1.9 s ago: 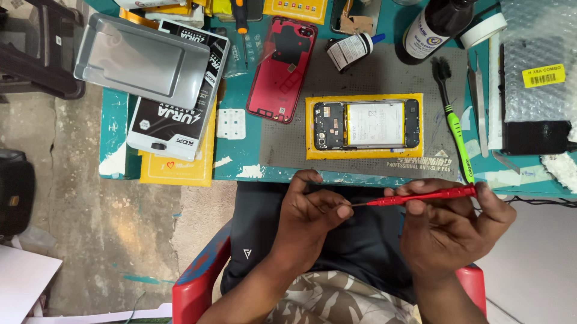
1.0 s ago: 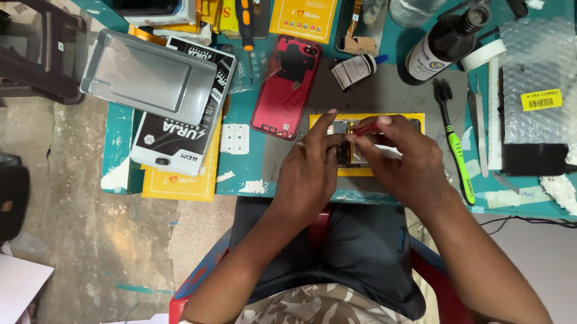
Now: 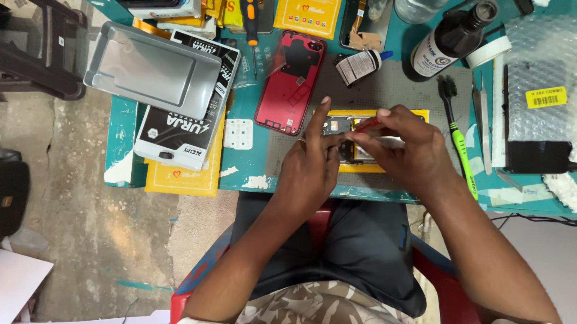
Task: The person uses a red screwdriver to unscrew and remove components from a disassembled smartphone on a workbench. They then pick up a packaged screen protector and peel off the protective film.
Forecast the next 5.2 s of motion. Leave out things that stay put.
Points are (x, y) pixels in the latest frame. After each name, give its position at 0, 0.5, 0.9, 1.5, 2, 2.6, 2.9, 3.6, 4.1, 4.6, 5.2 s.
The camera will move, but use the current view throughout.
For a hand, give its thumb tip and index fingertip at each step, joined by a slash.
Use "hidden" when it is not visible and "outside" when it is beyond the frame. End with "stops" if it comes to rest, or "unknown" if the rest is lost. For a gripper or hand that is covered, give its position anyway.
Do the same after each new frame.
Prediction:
red screwdriver: (367, 124) (365, 115) (365, 122) (352, 128) (455, 137) (457, 153) (415, 203) (417, 186) (409, 145) (416, 139) (407, 144)
left hand: (334, 148)/(323, 100) (345, 164)/(324, 89) (348, 163)/(325, 82) (344, 155)/(330, 81) (276, 96)/(275, 91) (285, 144)/(278, 150) (340, 215)/(325, 197) (350, 210)/(326, 179) (349, 160)/(319, 127) (342, 166)/(311, 131) (342, 168)/(312, 137)
right hand: (356, 137)/(374, 107) (362, 132)/(386, 103) (352, 133)/(380, 106) (351, 137)/(359, 115) (441, 144)/(510, 130) (440, 160)/(511, 148) (401, 209)/(473, 188) (394, 200)/(469, 175) (383, 156)/(453, 135) (385, 149)/(474, 125) (377, 163)/(460, 127)

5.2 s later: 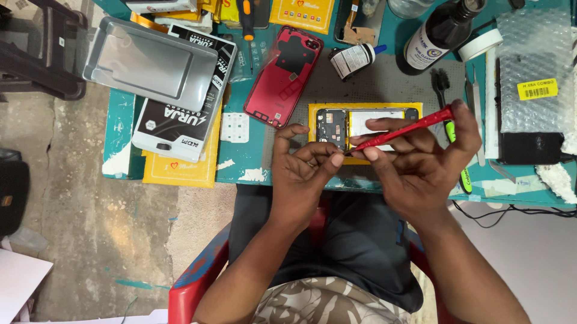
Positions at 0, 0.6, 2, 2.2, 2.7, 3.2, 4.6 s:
red screwdriver: (401, 132) (376, 138) (364, 135) (358, 138) (356, 133) (358, 136) (424, 116)
left hand: (339, 158)/(309, 129) (341, 157)/(324, 126) (335, 163)/(321, 121) (332, 158)/(319, 115) (330, 148)/(316, 97) (330, 149)/(317, 96) (280, 81)/(282, 77)
right hand: (373, 152)/(452, 113) (361, 150)/(390, 118) (356, 149)/(378, 119) (351, 153)/(374, 119) (347, 148)/(370, 117) (352, 149)/(359, 122) (405, 126)/(471, 109)

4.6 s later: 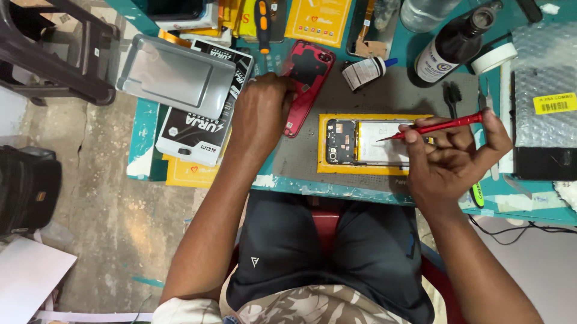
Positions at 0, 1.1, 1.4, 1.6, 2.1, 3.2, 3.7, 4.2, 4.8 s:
red screwdriver: (433, 128) (438, 126) (421, 136) (426, 138) (423, 135) (374, 108) (367, 109) (361, 102) (367, 88)
left hand: (292, 92)/(294, 87) (341, 145)/(321, 131) (347, 154)/(328, 134) (347, 154)/(328, 132) (350, 155)/(330, 130) (344, 130)/(337, 86) (338, 133)/(332, 89) (346, 139)/(328, 90) (350, 149)/(318, 102)
right hand: (414, 137)/(479, 122) (416, 135)/(500, 120) (396, 141)/(479, 127) (401, 141)/(488, 133) (396, 138)/(485, 123) (361, 120)/(393, 90) (357, 122)/(382, 94) (360, 121)/(374, 82) (355, 113)/(382, 71)

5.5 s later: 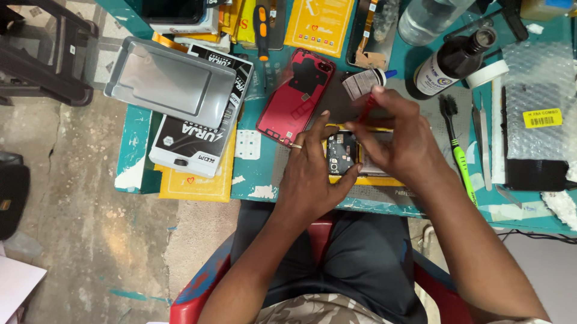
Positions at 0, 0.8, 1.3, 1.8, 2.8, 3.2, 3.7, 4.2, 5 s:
red screwdriver: (367, 110) (389, 127) (385, 130) (368, 136) (391, 156) (388, 157) (386, 156) (364, 164) (439, 138)
left hand: (358, 169)/(321, 111) (364, 179)/(322, 110) (366, 179)/(323, 110) (364, 180)/(324, 111) (363, 182)/(328, 110) (362, 182)/(328, 110) (361, 182)/(328, 111) (351, 181)/(327, 112) (277, 92)/(284, 88)
right hand: (354, 125)/(375, 90) (371, 142)/(417, 109) (368, 146)/(407, 116) (363, 151)/(380, 118) (372, 168)/(422, 145) (368, 169)/(412, 148) (369, 167)/(411, 145) (357, 171)/(373, 154) (410, 149)/(493, 137)

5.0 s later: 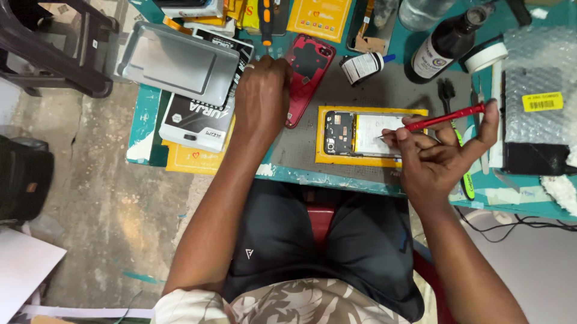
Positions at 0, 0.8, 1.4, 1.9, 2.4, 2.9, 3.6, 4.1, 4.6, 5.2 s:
red screwdriver: (433, 121) (443, 125) (415, 183) (390, 183) (382, 192) (363, 118) (345, 108) (341, 107) (342, 103) (344, 101)
left hand: (277, 76)/(284, 73) (306, 98)/(292, 107) (340, 203)/(321, 168) (342, 208)/(325, 173) (340, 203)/(324, 173) (328, 135)/(309, 104) (321, 135)/(306, 104) (321, 136)/(303, 101) stops
right hand: (406, 133)/(484, 118) (415, 135)/(501, 124) (383, 193)/(474, 173) (365, 202)/(428, 162) (361, 203)/(406, 176) (352, 140)/(383, 104) (342, 124)/(360, 90) (339, 124)/(352, 90) (340, 123)/(353, 88) (341, 115)/(354, 81)

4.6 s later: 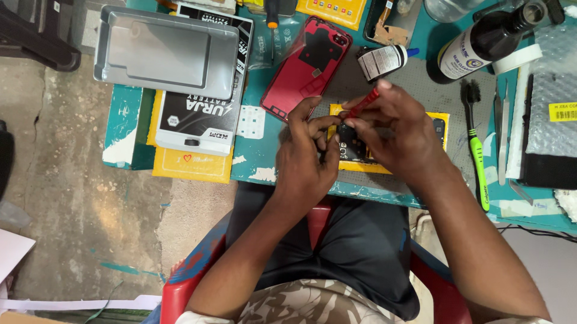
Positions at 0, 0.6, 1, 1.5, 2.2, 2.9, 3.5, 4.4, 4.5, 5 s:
red screwdriver: (362, 104) (366, 103) (362, 105) (359, 96) (350, 96) (350, 92) (453, 134) (468, 129) (471, 126) (454, 126)
left hand: (335, 140)/(313, 99) (336, 140)/(314, 97) (356, 180)/(349, 150) (386, 217)/(353, 157) (402, 215)/(359, 132) (396, 213)/(360, 141) (282, 58)/(285, 60) (325, 131)/(311, 135) (339, 146)/(315, 139) (357, 160)/(330, 129)
right hand: (355, 125)/(380, 90) (358, 117)/(384, 83) (350, 116)/(382, 77) (344, 109)/(369, 72) (346, 116)/(361, 80) (350, 109)/(368, 66) (431, 145)/(505, 130) (448, 137)/(535, 125) (452, 134)/(541, 122) (421, 137)/(528, 116)

